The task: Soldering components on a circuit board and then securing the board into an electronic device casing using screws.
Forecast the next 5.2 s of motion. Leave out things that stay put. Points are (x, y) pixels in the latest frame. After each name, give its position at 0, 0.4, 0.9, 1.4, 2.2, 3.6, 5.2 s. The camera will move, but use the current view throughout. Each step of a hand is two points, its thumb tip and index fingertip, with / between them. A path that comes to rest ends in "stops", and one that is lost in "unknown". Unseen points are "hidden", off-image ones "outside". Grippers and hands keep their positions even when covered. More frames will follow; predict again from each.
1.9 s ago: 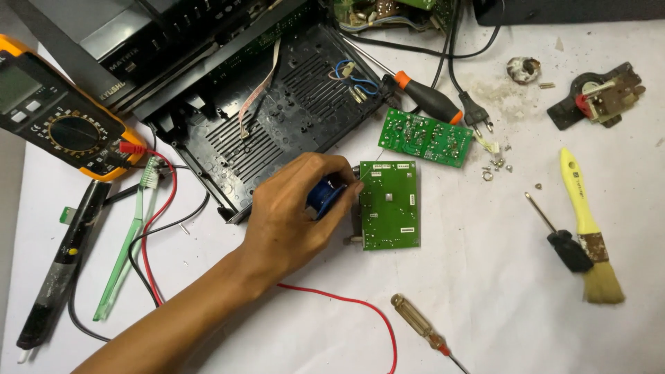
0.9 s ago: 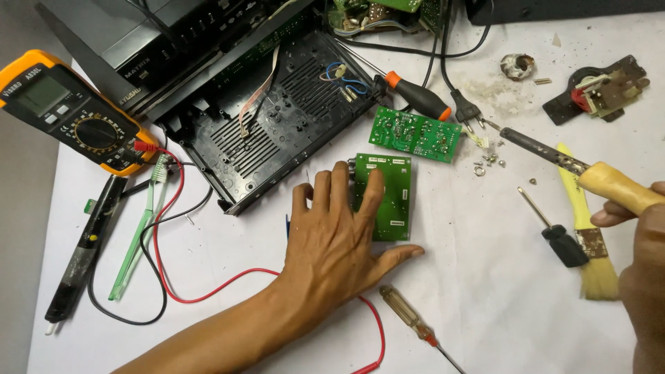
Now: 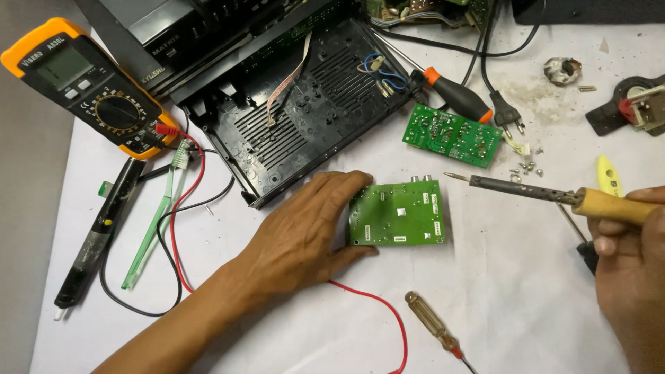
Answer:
green circuit board with white labels and metal jacks: (397, 214) (401, 215) (403, 214) (402, 217) (402, 215) (403, 216) (410, 218)
soldering iron with yellow handle: (580, 201) (579, 202) (583, 216) (597, 231) (586, 230) (590, 218) hidden
left hand: (375, 254)/(365, 179) (382, 251)/(371, 185) (383, 250)/(371, 183) (382, 256)/(372, 188) (381, 253)/(373, 187) (381, 254)/(373, 183) (393, 266)/(357, 225)
right hand: (660, 206)/(631, 201) (663, 208)/(632, 201) (662, 211)/(644, 213) (655, 229)/(650, 224) (661, 223)/(643, 226) (653, 225)/(643, 216) unknown

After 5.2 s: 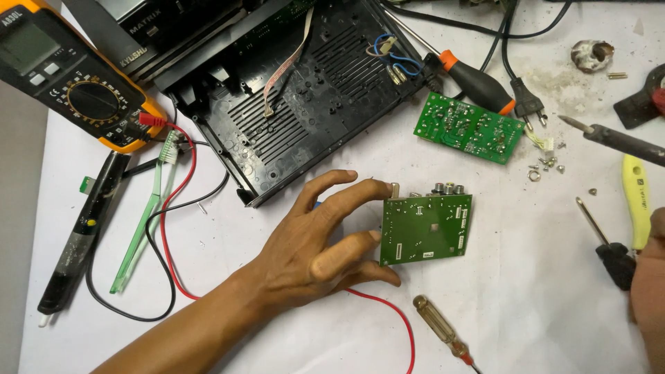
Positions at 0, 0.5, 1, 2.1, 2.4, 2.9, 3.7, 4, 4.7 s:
soldering iron with yellow handle: hidden hidden (642, 210) (550, 251) (542, 254) (532, 253) (527, 252) stops
left hand: (408, 282)/(369, 239) (404, 277)/(370, 212) (401, 279)/(364, 214) (404, 287)/(359, 223) (400, 287)/(354, 212) (397, 290)/(346, 212) stops

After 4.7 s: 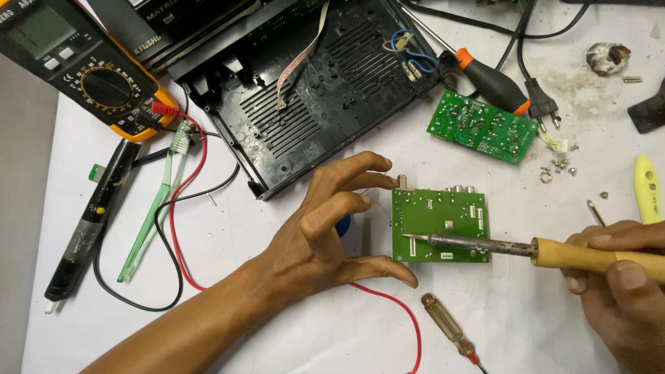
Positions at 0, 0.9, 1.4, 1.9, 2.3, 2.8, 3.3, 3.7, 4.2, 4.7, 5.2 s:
soldering iron with yellow handle: (535, 251) (540, 250) (539, 248) (535, 246) (534, 246) (543, 245) (536, 247) (535, 249) (545, 248) (544, 238) (535, 234)
right hand: (624, 262)/(602, 248) (634, 260)/(606, 245) (631, 262)/(607, 244) (604, 257)/(601, 243) (620, 250)/(604, 240) (636, 259)/(610, 239) (627, 257)/(602, 243) (604, 260)/(602, 244) (637, 260)/(610, 242) (637, 249)/(608, 234) (613, 250)/(580, 290)

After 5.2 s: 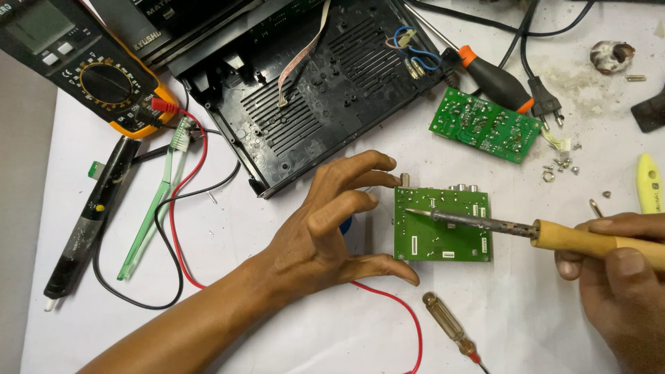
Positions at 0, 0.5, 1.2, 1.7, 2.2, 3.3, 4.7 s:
right hand: (616, 249)/(583, 290) (612, 244)/(575, 286) (617, 239)/(582, 280) (611, 243)/(585, 274) (624, 247)/(597, 235) stops

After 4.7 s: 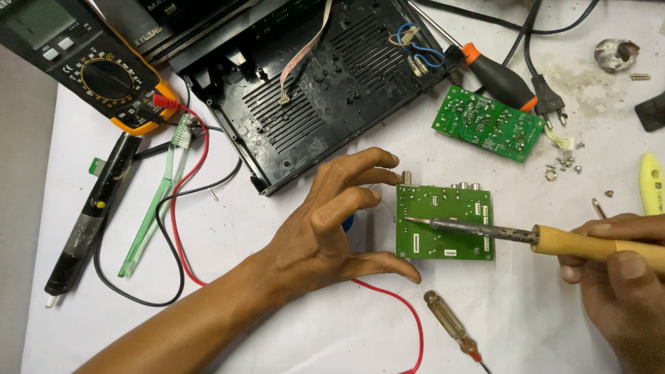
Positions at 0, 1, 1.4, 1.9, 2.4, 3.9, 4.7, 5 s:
green circuit board with white labels and metal jacks: (445, 222) (444, 222) (444, 222) (444, 222) (443, 222) (443, 221) (452, 214) (452, 210)
soldering iron with yellow handle: (536, 238) (534, 242) (535, 242) (535, 242) (542, 240) (548, 240) (614, 216) (612, 219)
left hand: (413, 281)/(374, 202) (416, 278)/(373, 202) (417, 279)/(374, 200) (417, 276)/(373, 201) (417, 276)/(374, 200) (417, 275)/(374, 199) (420, 251)/(397, 189) (419, 250)/(390, 183)
right hand: (626, 248)/(602, 235) (626, 256)/(602, 240) (623, 255)/(600, 239) (618, 245)/(599, 238) (637, 261)/(609, 238) (646, 255)/(611, 233) outside outside

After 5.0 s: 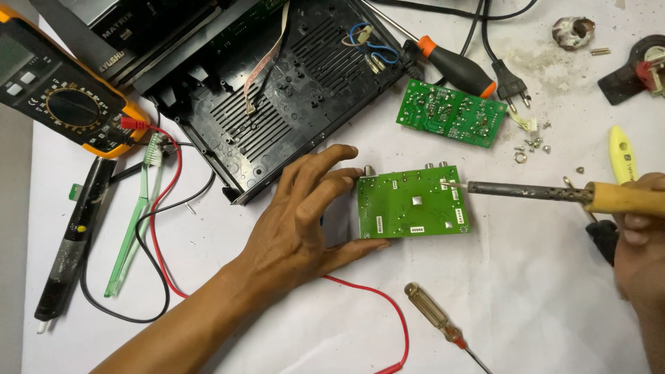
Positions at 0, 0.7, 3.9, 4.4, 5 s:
green circuit board with white labels and metal jacks: (412, 203) (412, 202) hidden (412, 219) (412, 219)
soldering iron with yellow handle: (590, 196) (588, 203) hidden hidden (623, 129)
green toothbrush: (134, 217) (134, 217) (134, 217) (148, 189) (243, 152)
left hand: (387, 245)/(346, 182) (388, 245)/(348, 182) (465, 218)/(475, 228) (139, 199)/(116, 207) (233, 179)/(252, 169)
right hand: outside/(648, 185) (622, 223)/(645, 197) unknown

